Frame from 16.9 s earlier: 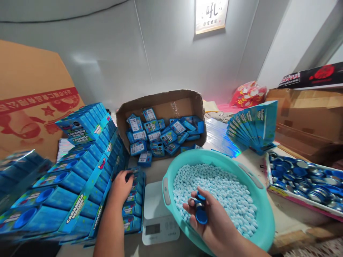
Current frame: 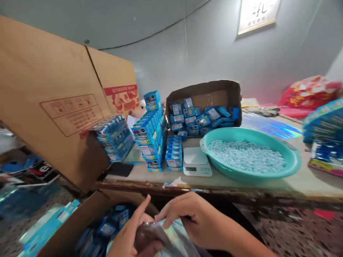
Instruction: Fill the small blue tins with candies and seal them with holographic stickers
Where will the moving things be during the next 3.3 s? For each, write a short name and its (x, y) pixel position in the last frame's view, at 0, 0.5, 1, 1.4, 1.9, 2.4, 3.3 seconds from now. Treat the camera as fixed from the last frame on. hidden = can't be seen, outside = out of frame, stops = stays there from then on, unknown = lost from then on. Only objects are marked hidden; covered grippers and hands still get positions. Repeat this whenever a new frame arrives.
holographic sticker sheet with white backing: (166, 241) (160, 250) outside (200, 256) outside outside outside

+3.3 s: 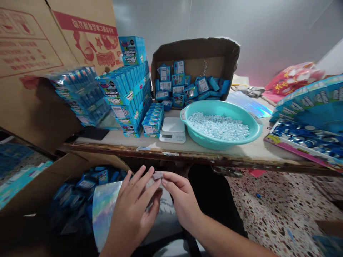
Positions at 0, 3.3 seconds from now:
holographic sticker sheet with white backing: (137, 213) (261, 87)

